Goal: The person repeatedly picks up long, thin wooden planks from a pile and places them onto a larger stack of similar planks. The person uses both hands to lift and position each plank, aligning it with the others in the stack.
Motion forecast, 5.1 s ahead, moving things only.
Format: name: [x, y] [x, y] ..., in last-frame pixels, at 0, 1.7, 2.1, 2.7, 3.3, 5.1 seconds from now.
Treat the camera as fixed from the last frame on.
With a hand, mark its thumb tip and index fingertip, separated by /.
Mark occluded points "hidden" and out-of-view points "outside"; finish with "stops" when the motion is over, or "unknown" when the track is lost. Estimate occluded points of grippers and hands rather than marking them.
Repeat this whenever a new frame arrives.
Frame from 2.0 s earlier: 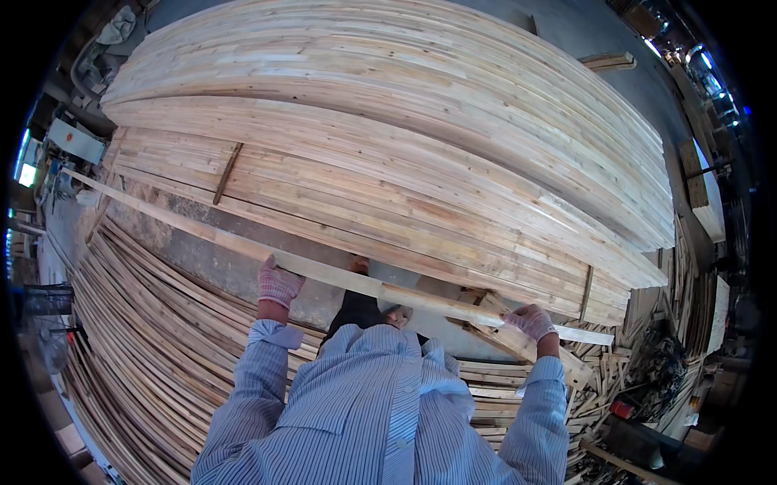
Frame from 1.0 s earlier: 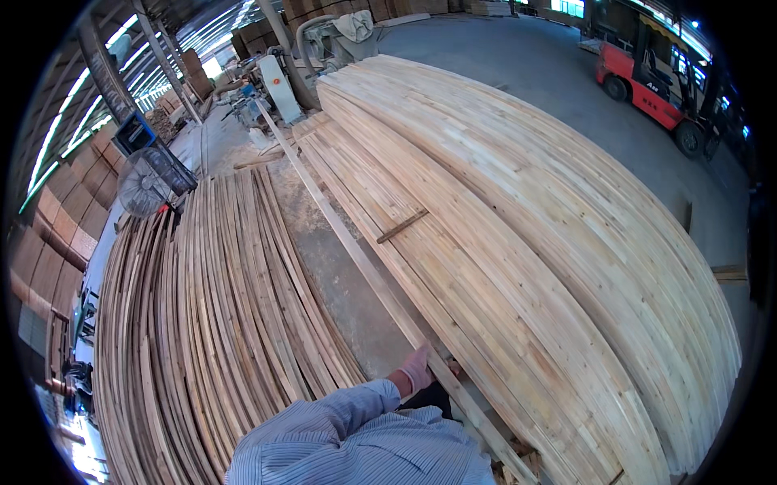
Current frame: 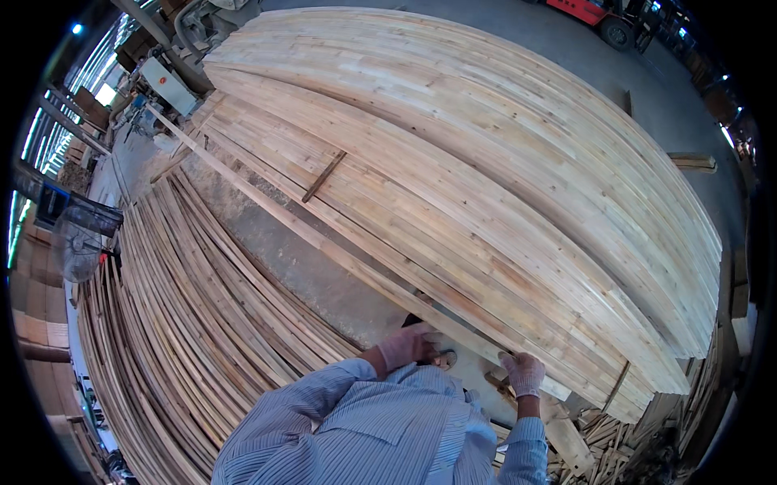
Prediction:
long thin wooden plank: [325, 245] [201, 135] [201, 135] [201, 135] [201, 135] hidden
long thin wooden plank: hidden [542, 258] [391, 236] [338, 239] [270, 256] [306, 266]
left hand: [425, 322]/[435, 327] [390, 253]/[395, 255] [389, 270]/[423, 271] [388, 271]/[415, 290] [324, 256]/[346, 273] [390, 309]/[402, 300]
right hand: [500, 355]/[512, 362] [540, 292]/[544, 289] [485, 372]/[498, 356] [541, 421]/[557, 404] [525, 393]/[542, 374] [554, 398]/[561, 392]

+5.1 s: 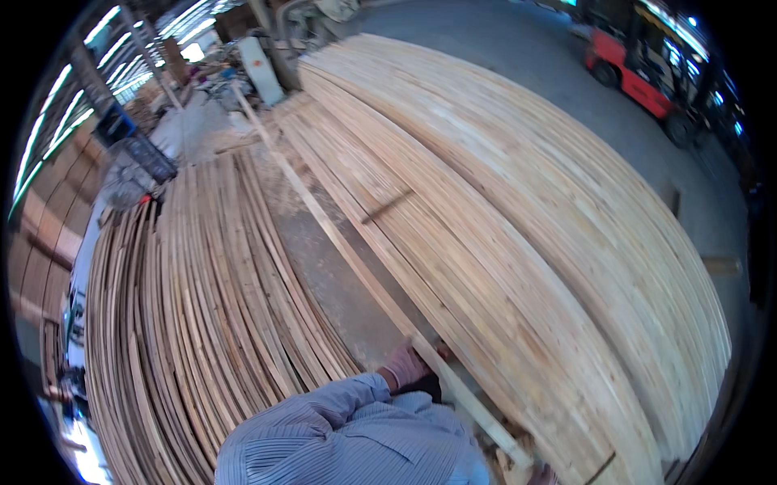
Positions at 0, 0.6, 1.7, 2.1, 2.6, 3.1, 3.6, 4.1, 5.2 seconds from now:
long thin wooden plank: [364, 276] [334, 248] [370, 231] [466, 208] [531, 131] [531, 131] [531, 131] [531, 131] hidden
long thin wooden plank: hidden hidden hidden hidden [547, 285] [539, 290] [502, 346] [480, 371] [479, 371]
left hand: [420, 341]/[432, 337] [397, 307]/[412, 312] [449, 351]/[456, 357] [397, 287]/[411, 293] [370, 288]/[373, 299] [398, 322]/[395, 326] [456, 268]/[482, 284] [443, 293]/[449, 301] [429, 282]/[448, 303]
right hand: [538, 467]/[547, 464] [542, 450]/[548, 454] [486, 386]/[496, 398] [510, 378]/[522, 375] [581, 337]/[594, 326] [576, 349]/[586, 341] [523, 411]/[541, 401] outside outside/[550, 482]

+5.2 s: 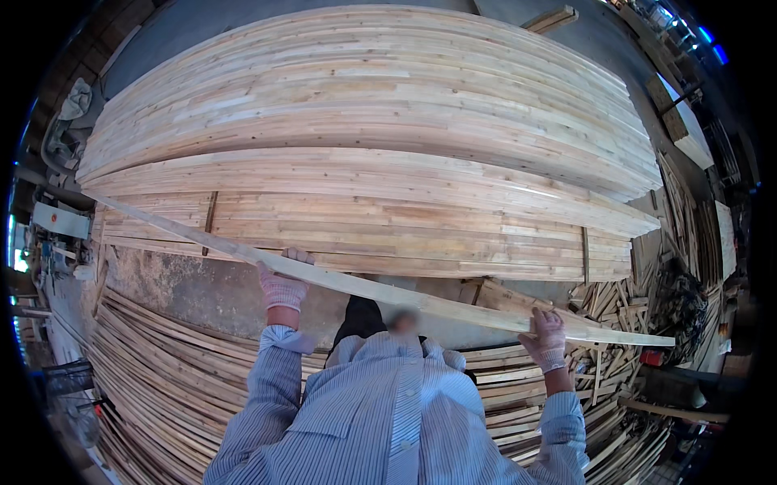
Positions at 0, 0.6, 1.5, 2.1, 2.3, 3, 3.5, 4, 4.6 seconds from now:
long thin wooden plank: [361, 287] [232, 279] [199, 298] [221, 298] [217, 300] [204, 299] [199, 300] [177, 291] [136, 289]
left hand: [257, 259]/[283, 261] [272, 286]/[295, 281] [219, 302]/[238, 287] [351, 320]/[362, 313] [325, 314]/[338, 307] [322, 317]/[332, 313] [322, 320]/[332, 319] [293, 317]/[302, 311] [266, 309]/[278, 308]
right hand: [524, 335]/[536, 309] [525, 336]/[535, 322] [517, 316]/[518, 300] [360, 326]/[360, 304] [359, 329]/[357, 307] [495, 312]/[500, 301] [501, 311]/[501, 299] [554, 316]/[547, 309] [499, 299]/[503, 289]

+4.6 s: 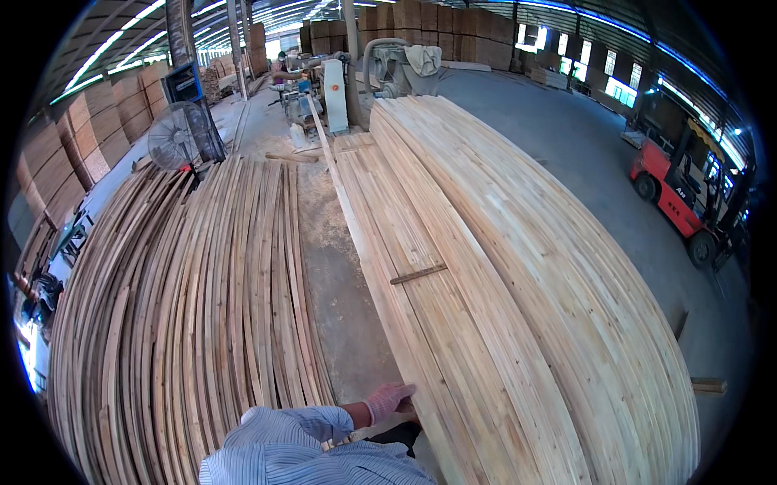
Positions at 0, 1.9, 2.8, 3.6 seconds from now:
long thin wooden plank: [358, 240] [338, 130] stops
long thin wooden plank: hidden hidden [513, 346] [441, 325]
left hand: [412, 385]/[414, 393] [396, 361]/[394, 370] [385, 387]/[385, 392] [468, 416]/[469, 416]
right hand: outside [494, 469]/[506, 465] [552, 424]/[562, 419] outside/[487, 479]

